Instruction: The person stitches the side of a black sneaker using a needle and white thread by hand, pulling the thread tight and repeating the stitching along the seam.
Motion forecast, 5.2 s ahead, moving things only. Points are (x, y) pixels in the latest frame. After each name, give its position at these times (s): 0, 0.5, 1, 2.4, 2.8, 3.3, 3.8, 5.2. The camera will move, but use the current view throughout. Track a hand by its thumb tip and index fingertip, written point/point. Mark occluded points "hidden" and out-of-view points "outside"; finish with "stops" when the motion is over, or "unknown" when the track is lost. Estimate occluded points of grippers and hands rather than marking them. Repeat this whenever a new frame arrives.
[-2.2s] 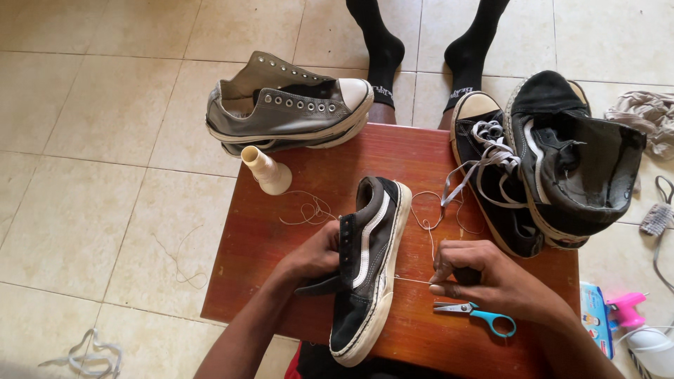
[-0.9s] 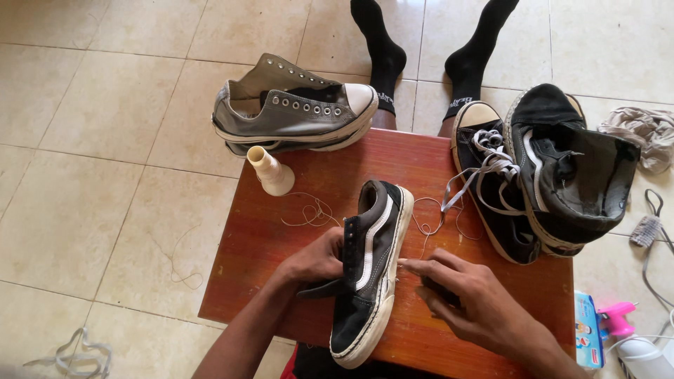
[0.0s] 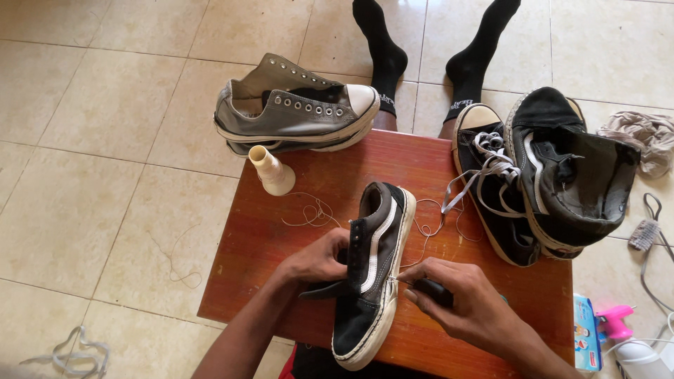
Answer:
black sneaker with white side stripe: (372, 276) (391, 281) (403, 284) stops
dark-handled stitching awl needle: (430, 290) (450, 300) (452, 301) (442, 301) (444, 301) (442, 301) (441, 301) (477, 311)
white thread: (422, 253) (422, 253) (422, 253) (348, 235) (339, 232) (338, 232) (338, 234) (443, 302)
left hand: (372, 271)/(358, 271) (398, 292)/(390, 281) (407, 291)/(401, 285) (400, 333)/(410, 332) (406, 284)/(404, 282) (400, 280)/(393, 283) (404, 288)/(397, 282) (413, 282)/(411, 271)
right hand: (405, 295)/(403, 286) (430, 302)/(427, 300) (433, 302)/(430, 301) (432, 302)/(436, 300) (431, 302)/(438, 301) (429, 302)/(435, 300) (427, 300)/(433, 300) (446, 328)/(467, 312)

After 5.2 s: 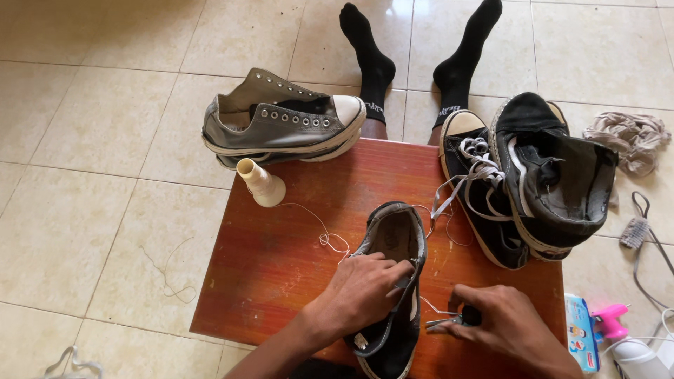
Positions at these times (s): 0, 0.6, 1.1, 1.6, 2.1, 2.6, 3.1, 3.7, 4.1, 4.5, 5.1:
black sneaker with white side stripe: (395, 291) (394, 291) (388, 289) (382, 289) (377, 288) (373, 288) stops
dark-handled stitching awl needle: (468, 315) (451, 303) (484, 308) (475, 298) (441, 303) (433, 306) (440, 303) (439, 313) (429, 306) (444, 290) (524, 257)
white thread: (434, 307) (428, 301) (435, 302) (415, 235) (411, 277) (407, 287) (406, 285) (409, 284) (407, 287) (409, 288) (428, 265)
left hand: (403, 288)/(401, 277) (399, 290)/(401, 276) (398, 285)/(391, 271) (387, 287)/(384, 272) (377, 281)/(380, 272) (380, 279)/(377, 275) (377, 279)/(382, 272) (380, 278)/(383, 274) (378, 278)/(382, 268) (377, 280)/(378, 271) (375, 277)/(377, 271)
right hand: (438, 333)/(458, 316) (428, 305)/(434, 299) (460, 311)/(474, 322) (462, 296)/(431, 253) (414, 297)/(413, 277) (410, 302)/(409, 296) (411, 299)/(409, 292) (427, 309)/(409, 291) (407, 302)/(415, 301) (424, 297)/(431, 303) (512, 248)/(503, 246)

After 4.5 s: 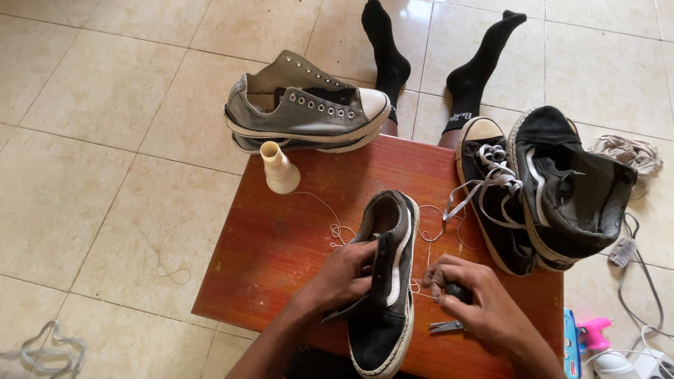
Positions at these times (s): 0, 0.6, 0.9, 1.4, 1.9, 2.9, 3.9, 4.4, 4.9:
dark-handled stitching awl needle: (456, 292) (554, 264) (620, 232) (611, 212) (468, 207) (517, 255) (449, 264) (484, 272) (491, 288)
white thread: (421, 286) (453, 265) (482, 249) (474, 230) (424, 259) (441, 263) (426, 210) (433, 281) (426, 288)
left hand: (388, 276)/(389, 268) (386, 274)/(389, 268) (386, 274)/(386, 269) (383, 275)/(387, 270) (389, 279)/(385, 271) (378, 272)/(376, 270) (375, 273)/(375, 271) (377, 276)/(375, 271) (317, 229)/(324, 215)
right hand: (436, 297)/(442, 303) (545, 254)/(531, 252) (615, 213)/(599, 210) (597, 179)/(582, 173) (439, 208)/(441, 184) (476, 257)/(478, 260) (416, 267)/(416, 250) (448, 287)/(470, 293) (454, 302)/(476, 303)

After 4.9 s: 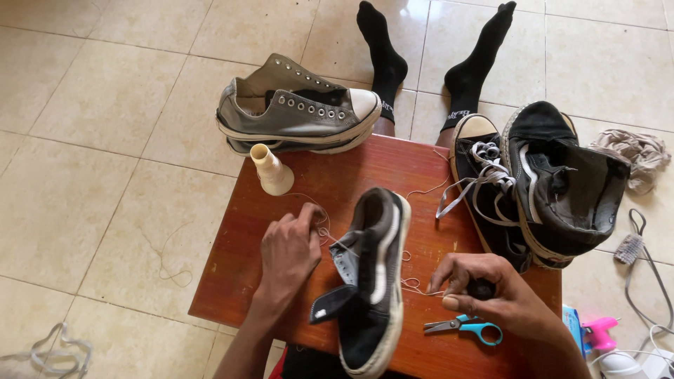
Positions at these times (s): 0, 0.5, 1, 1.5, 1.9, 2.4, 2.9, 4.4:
black sneaker with white side stripe: (373, 282) (373, 282) (386, 286) (379, 284) (376, 283) stops
dark-handled stitching awl needle: (480, 287) (467, 293) (466, 296) (479, 285) (475, 283) (471, 275) (434, 292) (432, 288)
white thread: (418, 288) (418, 293) (419, 295) (422, 284) (418, 282) (413, 278) (407, 259) (407, 259)
left hand: (311, 230)/(318, 216) (358, 248)/(353, 237) (390, 282)/(392, 268) (383, 281)/(378, 276) (379, 282)/(378, 276) (373, 275)/(372, 270) (372, 280)/(367, 273) (378, 283)/(376, 274)
right hand: (443, 302)/(466, 303) (427, 308)/(444, 309) (425, 308)/(440, 311) (438, 295)/(450, 302) (436, 293)/(446, 299) (431, 280)/(442, 287) (413, 298)/(396, 280) (409, 289)/(404, 284)

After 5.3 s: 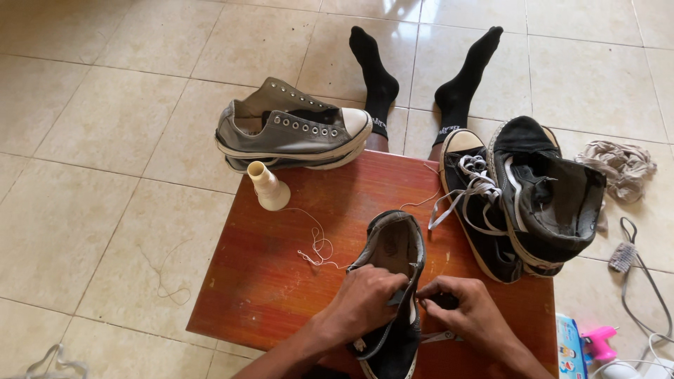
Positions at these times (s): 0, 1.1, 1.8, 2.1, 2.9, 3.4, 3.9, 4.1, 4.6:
black sneaker with white side stripe: (394, 298) (396, 287) (394, 286) (394, 286) (390, 288) (391, 288) (388, 288) (386, 290) (377, 290)
dark-handled stitching awl needle: (442, 300) (433, 305) (433, 305) (434, 306) (435, 305) (438, 307) (467, 301) (465, 299) (453, 300)
white thread: (319, 251) (340, 247) (336, 250) (337, 249) (334, 248) (335, 248) (431, 295) (426, 294) (410, 294)
left hand: (403, 304)/(397, 294) (389, 343)/(388, 335) (395, 284)/(401, 285) (399, 286)/(400, 283) (391, 298)/(393, 282) (389, 296)/(391, 282) (390, 295)/(395, 286) (391, 297)/(395, 285) (381, 282)/(380, 282)
right hand: (424, 304)/(418, 300) (422, 309)/(428, 306) (417, 308)/(424, 306) (419, 306)/(425, 305) (419, 303)/(419, 301) (418, 306)/(427, 306) (436, 306)/(463, 303) (436, 308)/(464, 303) (416, 299)/(417, 287)

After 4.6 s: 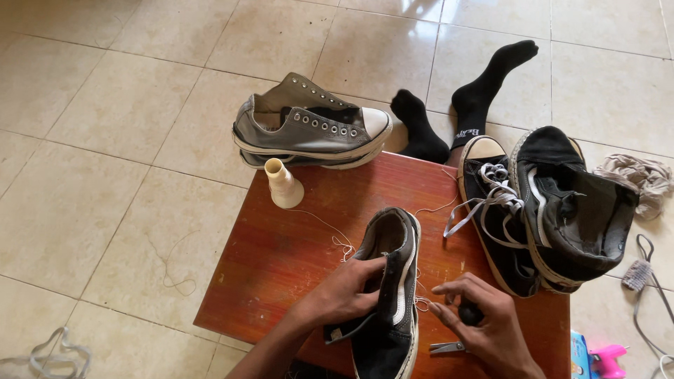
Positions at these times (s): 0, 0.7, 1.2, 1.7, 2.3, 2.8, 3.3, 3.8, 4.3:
black sneaker with white side stripe: (390, 297) (389, 297) (385, 294) (381, 292) (384, 284) (380, 273) (379, 274) (377, 284) (374, 285)
dark-handled stitching awl needle: (469, 312) (457, 314) (480, 312) (466, 279) (474, 278) (479, 286) (436, 299) (479, 287) (517, 245)
white thread: (423, 302) (421, 302) (430, 304) (421, 289) (425, 291) (424, 293) (411, 277) (428, 287) (442, 253)
left hand: (395, 288)/(394, 289) (391, 290)/(393, 288) (385, 291)/(383, 283) (372, 289)/(368, 288) (379, 286)/(374, 287) (387, 264)/(361, 270) (384, 268)/(359, 273) (384, 267)/(359, 272) (381, 263)/(362, 266)
right hand: (429, 309)/(431, 296) (422, 307)/(422, 302) (466, 314)/(469, 327) (450, 280)/(450, 289) (459, 287)/(459, 295) (448, 292)/(457, 289) (407, 298)/(404, 280) (460, 283)/(469, 297) (506, 218)/(502, 226)

